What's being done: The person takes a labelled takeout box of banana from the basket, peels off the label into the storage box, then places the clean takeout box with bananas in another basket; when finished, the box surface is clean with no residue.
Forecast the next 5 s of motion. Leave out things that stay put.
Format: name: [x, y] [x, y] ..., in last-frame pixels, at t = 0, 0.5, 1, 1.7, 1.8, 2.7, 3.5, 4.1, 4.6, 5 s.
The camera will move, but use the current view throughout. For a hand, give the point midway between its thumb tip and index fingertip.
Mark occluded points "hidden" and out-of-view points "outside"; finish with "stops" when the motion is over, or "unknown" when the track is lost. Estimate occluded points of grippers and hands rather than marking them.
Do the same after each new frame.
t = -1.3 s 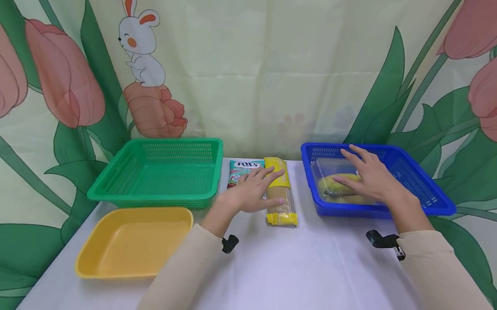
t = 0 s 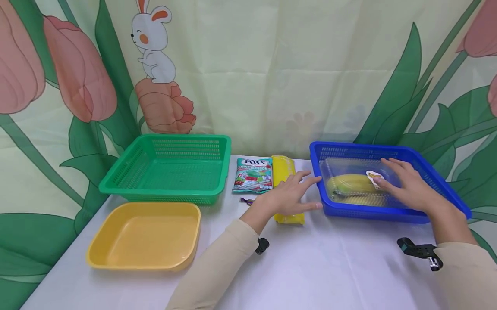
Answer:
clear plastic takeout box of bananas: [360, 182] [360, 182] [362, 182] [364, 180] [364, 179] [368, 176] [384, 163] [374, 151] [337, 156] [316, 161]
white banana label sticker: [376, 179] [376, 179] [376, 179] [377, 176] [376, 175] [377, 173] [392, 159] [384, 147] [348, 149] [329, 152]
left hand: [325, 192] [331, 191] [331, 189] [328, 187] [328, 187] [328, 187] [319, 189] [307, 177] [287, 168] [271, 167]
right hand: [383, 169] [386, 171] [392, 171] [405, 164] [404, 164] [409, 166] [433, 153] [429, 144] [389, 142] [367, 146]

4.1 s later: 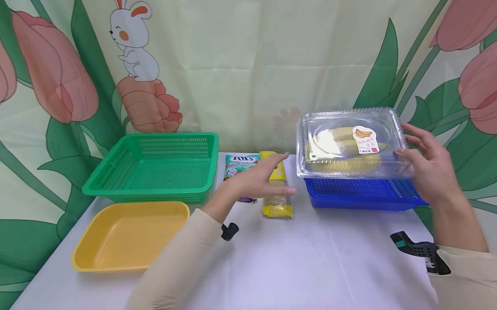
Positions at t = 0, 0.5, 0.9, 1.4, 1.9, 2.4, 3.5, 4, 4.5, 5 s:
clear plastic takeout box of bananas: [351, 144] [317, 147] [300, 151] [286, 152] [267, 163] [262, 178] [256, 217] [255, 231] stops
white banana label sticker: [365, 139] [331, 142] [314, 146] [299, 148] [282, 160] [275, 175] [269, 209] [269, 223] [269, 229] [269, 231]
left hand: [294, 171] [274, 163] [259, 162] [245, 159] [226, 168] [219, 183] [218, 214] [217, 227] [220, 228] [223, 232]
right hand: [406, 136] [369, 135] [349, 139] [335, 140] [314, 152] [307, 169] [303, 215] [306, 227] [306, 225] [291, 232]

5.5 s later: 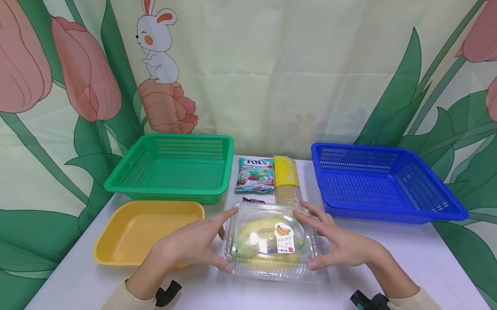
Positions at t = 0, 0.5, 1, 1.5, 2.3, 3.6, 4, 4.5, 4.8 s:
left hand: [238, 237] [238, 237] [245, 226] [248, 228] [272, 231] [293, 248] stops

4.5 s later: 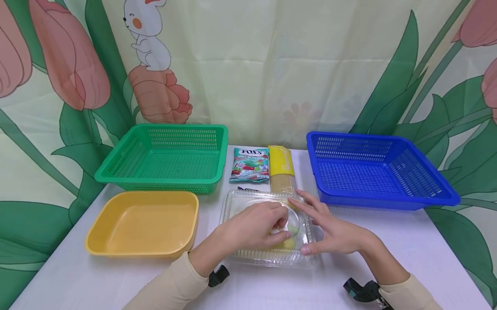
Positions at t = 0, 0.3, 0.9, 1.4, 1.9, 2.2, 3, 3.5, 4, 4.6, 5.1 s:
white banana label sticker: [281, 228] [281, 231] hidden hidden hidden hidden [280, 217] stops
left hand: [288, 234] [287, 238] [286, 236] [287, 237] [284, 235] [284, 234] [281, 229] [281, 223] [278, 217] stops

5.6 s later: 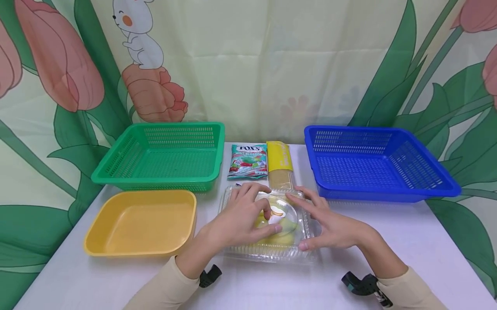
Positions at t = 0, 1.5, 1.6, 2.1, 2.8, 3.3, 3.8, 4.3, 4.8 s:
white banana label sticker: [276, 215] [243, 173] [237, 174] [217, 173] [184, 181] [162, 186] [151, 197] [147, 208] [144, 213]
left hand: [275, 226] [239, 184] [233, 183] [213, 184] [182, 189] [161, 194] [148, 202] [144, 212] [143, 219]

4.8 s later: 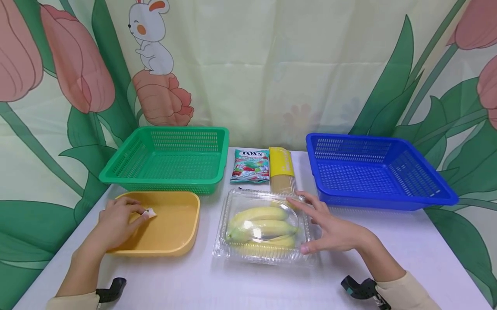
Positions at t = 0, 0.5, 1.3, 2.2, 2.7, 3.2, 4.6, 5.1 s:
white banana label sticker: [149, 213] [151, 219] [148, 223] [148, 222] [148, 222] [148, 222] hidden hidden
left hand: [148, 218] [155, 228] [154, 230] [151, 232] [150, 233] [152, 229] [192, 210] [209, 210]

